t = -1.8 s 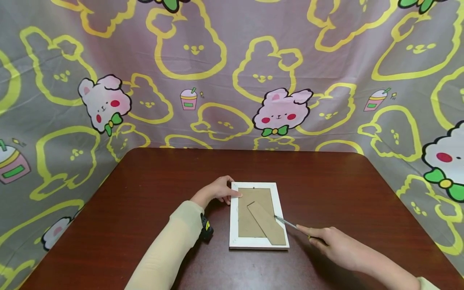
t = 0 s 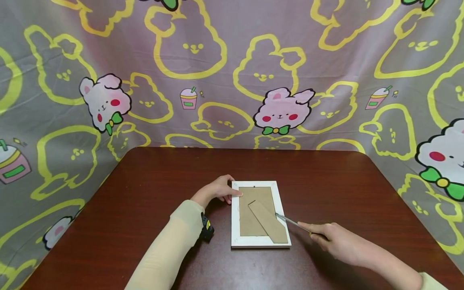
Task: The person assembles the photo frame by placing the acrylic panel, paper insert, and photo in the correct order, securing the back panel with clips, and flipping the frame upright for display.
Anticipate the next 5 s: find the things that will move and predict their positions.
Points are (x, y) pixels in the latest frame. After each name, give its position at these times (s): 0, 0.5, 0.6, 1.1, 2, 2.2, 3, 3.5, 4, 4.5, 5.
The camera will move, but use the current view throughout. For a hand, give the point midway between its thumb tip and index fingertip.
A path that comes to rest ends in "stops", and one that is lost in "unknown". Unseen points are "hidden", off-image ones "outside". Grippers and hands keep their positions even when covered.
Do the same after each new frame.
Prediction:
black and yellow screwdriver: (314, 235) (312, 236) (313, 236) (307, 224) (312, 214) (308, 206) (286, 200) (284, 200) (284, 203) (285, 204) (288, 204)
right hand: (304, 230) (301, 231) (301, 231) (300, 228) (300, 213) (297, 202) (277, 196) (277, 198) (277, 202) (276, 201) (281, 201)

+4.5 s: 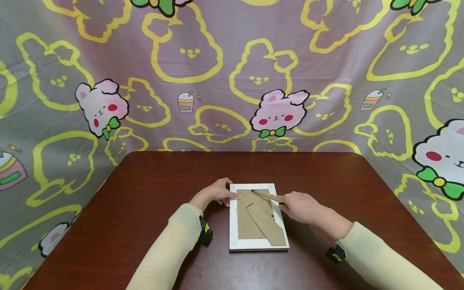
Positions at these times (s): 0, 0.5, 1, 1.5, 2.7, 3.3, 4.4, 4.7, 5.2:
black and yellow screwdriver: (283, 205) (286, 205) (291, 209) (284, 224) (278, 229) (282, 228) (308, 240) (305, 247) (299, 243)
right hand: (274, 203) (278, 202) (281, 207) (272, 222) (268, 229) (272, 228) (295, 241) (294, 245) (288, 245)

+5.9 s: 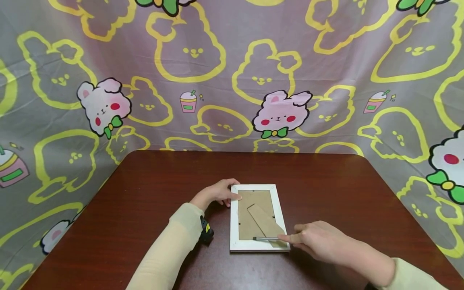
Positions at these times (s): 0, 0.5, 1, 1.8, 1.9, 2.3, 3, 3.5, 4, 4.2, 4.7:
black and yellow screwdriver: (296, 242) (296, 241) (300, 240) (298, 240) (297, 239) (297, 240) (306, 217) (318, 202) (322, 200) stops
right hand: (287, 242) (286, 242) (291, 243) (291, 240) (290, 240) (288, 241) (294, 215) (309, 197) (316, 199) (319, 201) (320, 201)

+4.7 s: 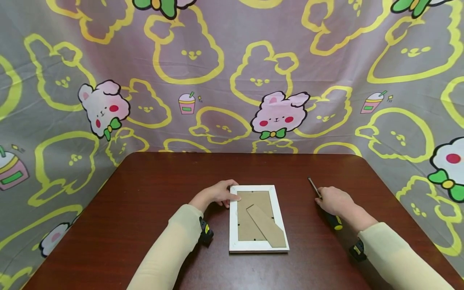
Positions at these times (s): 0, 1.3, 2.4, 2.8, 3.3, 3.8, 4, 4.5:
left hand: (240, 193) (241, 193) (241, 193) (240, 193) (239, 191) (231, 197) (228, 207) (233, 217)
right hand: (319, 202) (321, 188) (270, 191) stops

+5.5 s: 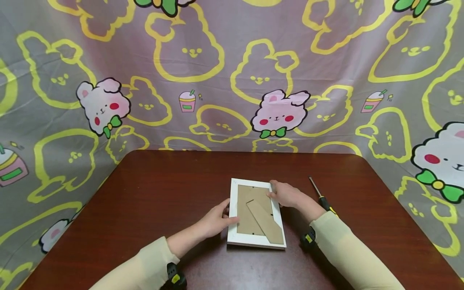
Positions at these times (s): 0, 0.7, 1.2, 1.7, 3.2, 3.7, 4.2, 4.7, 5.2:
white photo frame: (256, 213) (252, 207) (244, 203) (243, 205) (244, 211) (247, 201) (249, 197) (248, 202) (249, 202)
left hand: (236, 210) (235, 199) (232, 190) (238, 191) (248, 194) (231, 185) (227, 194) (229, 204) (229, 204)
right hand: (269, 189) (269, 187) (262, 176) (249, 184) (259, 188) (268, 184) (273, 182) (273, 187) (275, 189)

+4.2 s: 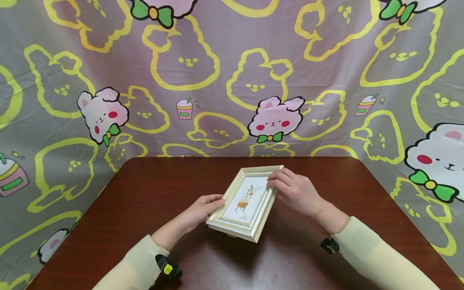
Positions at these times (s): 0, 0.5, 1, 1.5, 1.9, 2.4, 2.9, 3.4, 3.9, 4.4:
white photo frame: (247, 202) (246, 207) (247, 207) (247, 202) (251, 205) (254, 208) (254, 210) (254, 213) (255, 215) hidden
left hand: (225, 199) (227, 210) (227, 210) (225, 207) (230, 210) (232, 214) (233, 213) (232, 215) (236, 218) unknown
right hand: (270, 187) (270, 191) (272, 193) (279, 177) (275, 178) (273, 184) (271, 184) (271, 189) (272, 191) unknown

